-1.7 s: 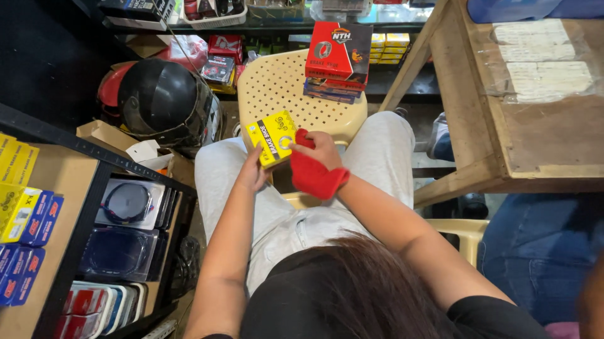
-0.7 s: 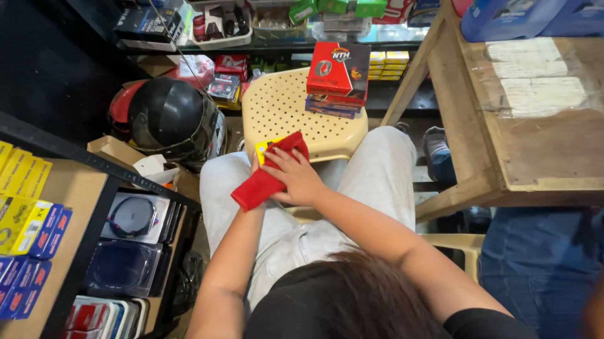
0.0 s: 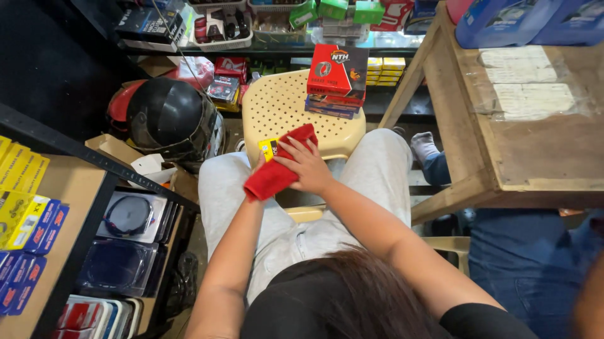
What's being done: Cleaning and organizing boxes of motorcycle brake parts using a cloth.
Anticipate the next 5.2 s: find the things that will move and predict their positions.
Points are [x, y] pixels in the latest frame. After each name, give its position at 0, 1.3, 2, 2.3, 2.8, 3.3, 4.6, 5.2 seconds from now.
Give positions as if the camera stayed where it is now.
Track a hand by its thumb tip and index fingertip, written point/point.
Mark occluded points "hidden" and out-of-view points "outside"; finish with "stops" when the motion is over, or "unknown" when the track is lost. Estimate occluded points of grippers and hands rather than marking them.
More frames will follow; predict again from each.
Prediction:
yellow brake shoe box: [270, 151] [280, 155] [282, 150] [289, 168] [271, 142] [290, 176] [297, 171] [297, 175]
red cloth: [278, 166] [307, 147] [276, 169] [287, 151] [285, 155] [288, 157] [301, 146] [298, 150]
left hand: [263, 144]/[280, 147] [258, 155]/[272, 159] [294, 175]/[292, 171] [298, 183]/[290, 173] [283, 175]/[281, 162] [298, 183]/[297, 177] [300, 183]/[293, 180] [300, 194]/[296, 190]
right hand: [282, 182]/[273, 155] [287, 173]/[290, 156] [279, 181]/[275, 162] [296, 158]/[296, 140] [295, 162]/[298, 147] [285, 171]/[283, 152] [305, 154]/[310, 139] [303, 157]/[306, 142]

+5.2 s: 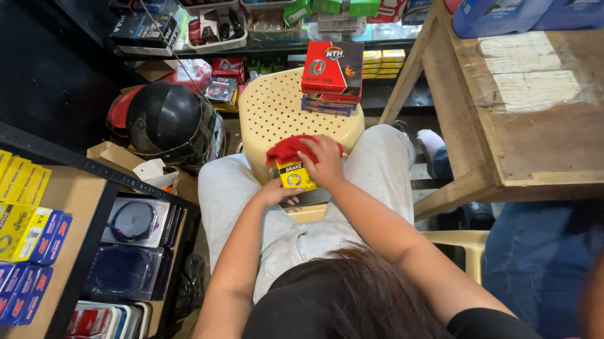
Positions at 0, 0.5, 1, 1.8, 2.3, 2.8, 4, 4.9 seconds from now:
yellow brake shoe box: [295, 172] [309, 194] [313, 201] [313, 202] [313, 203] [284, 173] outside outside
red cloth: [294, 148] [306, 132] [305, 133] [304, 132] [304, 134] [304, 133] [307, 136] [302, 133]
left hand: [299, 192]/[295, 188] [306, 210]/[301, 212] [309, 220]/[297, 215] [308, 220]/[297, 211] [308, 219]/[296, 210] [261, 199]/[259, 186] [31, 234]/[56, 235] [7, 254]/[23, 233]
right hand: [299, 154]/[301, 139] [316, 139]/[320, 130] stops

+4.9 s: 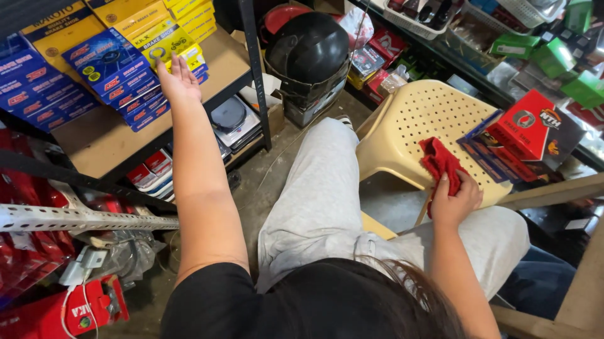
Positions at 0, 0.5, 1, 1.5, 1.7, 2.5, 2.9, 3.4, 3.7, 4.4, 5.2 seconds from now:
yellow brake shoe box: [170, 49] [222, 68] stops
red cloth: [441, 164] [434, 162] [434, 164] [485, 180] [492, 181] [425, 165] [414, 186] [421, 166] [431, 155] [447, 175] [401, 203]
red and black NTH box: [540, 128] [540, 128] [523, 125] [403, 114] [416, 148] [413, 170] [421, 166] [398, 177] [417, 178] [416, 182] [398, 177]
left hand: [155, 64]/[173, 57] [377, 81]/[376, 87] [485, 119]/[460, 117] [371, 105]/[362, 103] [381, 147]/[372, 136] [374, 157]/[388, 175] [373, 147]/[389, 166] [382, 161]/[383, 172] [392, 175]/[392, 178] [393, 184]/[389, 182] [367, 153]/[382, 159]
right hand: [444, 177]/[456, 173] [434, 175]/[448, 170] [429, 171]/[442, 165] [489, 190]/[494, 191] [491, 191]/[498, 190] [384, 176]/[417, 147] [363, 197]/[383, 161] [399, 157]/[408, 141] [425, 153]/[431, 137] [427, 176]/[453, 161] [404, 201]/[415, 196]

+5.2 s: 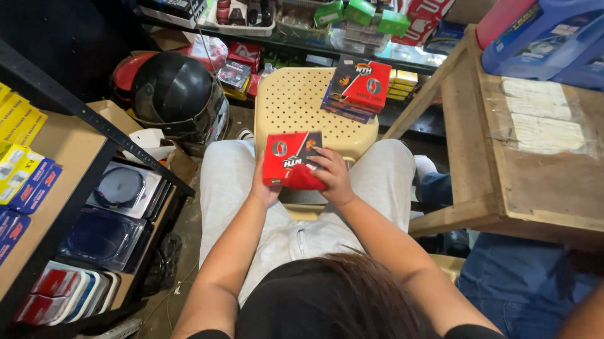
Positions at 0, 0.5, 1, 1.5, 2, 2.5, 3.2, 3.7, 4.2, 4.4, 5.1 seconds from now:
red cloth: [304, 178] [288, 176] [311, 167] [286, 166] [315, 182] [314, 173] [326, 167] [329, 167] [331, 167] [330, 166] [336, 156]
red and black NTH box: [293, 157] [296, 137] [309, 153] [314, 146] [304, 150] [305, 149] [287, 118] stops
left hand: [259, 152]/[277, 149] [276, 157]/[279, 152] [299, 176]/[296, 167] [295, 182]/[291, 171] [300, 171]/[296, 165] [299, 172]/[297, 168] [280, 131]/[268, 135] [294, 133]/[283, 107] [347, 209]/[355, 185] [352, 239]/[367, 224] [295, 144]/[288, 125]
right hand: [307, 174]/[309, 166] [298, 186]/[289, 160] [280, 156]/[279, 132] [270, 161]/[262, 149] [303, 134]/[300, 124] [320, 119]/[326, 129] [334, 135]/[335, 135] [335, 135]/[337, 134] [338, 133]/[339, 134] [337, 134]/[339, 134] [349, 122]/[344, 124]

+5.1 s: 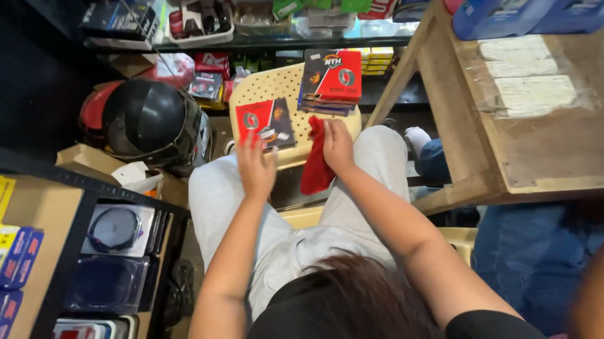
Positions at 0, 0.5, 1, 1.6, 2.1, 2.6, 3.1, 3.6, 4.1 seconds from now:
red cloth: [316, 162] [270, 138] [292, 150] [287, 168] [298, 171] [301, 165] [315, 167] [323, 172] [326, 178]
red and black NTH box: [265, 124] [273, 121] [275, 127] [258, 134] [303, 142] [307, 147] [301, 153] [307, 161] [308, 170]
left hand: [275, 156]/[263, 138] [279, 174]/[275, 153] [278, 171]/[279, 147] [240, 148]/[229, 146] [290, 178]/[275, 156] [293, 178]/[276, 152] [293, 173]/[273, 145] [298, 177]/[282, 153] [302, 186]/[289, 160]
right hand: [322, 125]/[318, 127] [256, 142]/[253, 121] [291, 145]/[291, 132] [291, 158]/[286, 146] [264, 164]/[257, 147] [278, 157]/[271, 140] [306, 144]/[304, 128] [313, 142]/[313, 130] [316, 146]/[315, 134]

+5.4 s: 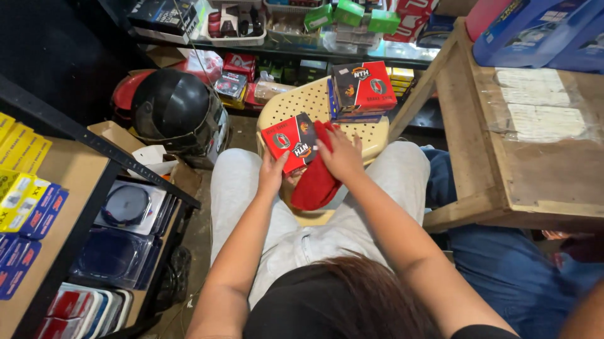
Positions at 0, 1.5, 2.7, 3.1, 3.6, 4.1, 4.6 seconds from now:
red cloth: [316, 174] [314, 174] [324, 178] [343, 176] [333, 173] [333, 173] [323, 179]
red and black NTH box: [291, 142] [299, 143] [307, 145] [318, 156] [315, 150] [312, 157] [322, 147]
left hand: [289, 153]/[273, 143] [300, 172]/[284, 144] [295, 160]/[276, 143] [299, 167]/[289, 145] [302, 165]/[296, 147] [314, 183]/[292, 147] [308, 183]/[296, 163]
right hand: [315, 147]/[323, 131] [311, 176]/[315, 147] [348, 145]/[351, 145] [350, 146]/[357, 133] [299, 155]/[318, 132] [295, 159]/[307, 130] [293, 165]/[287, 146]

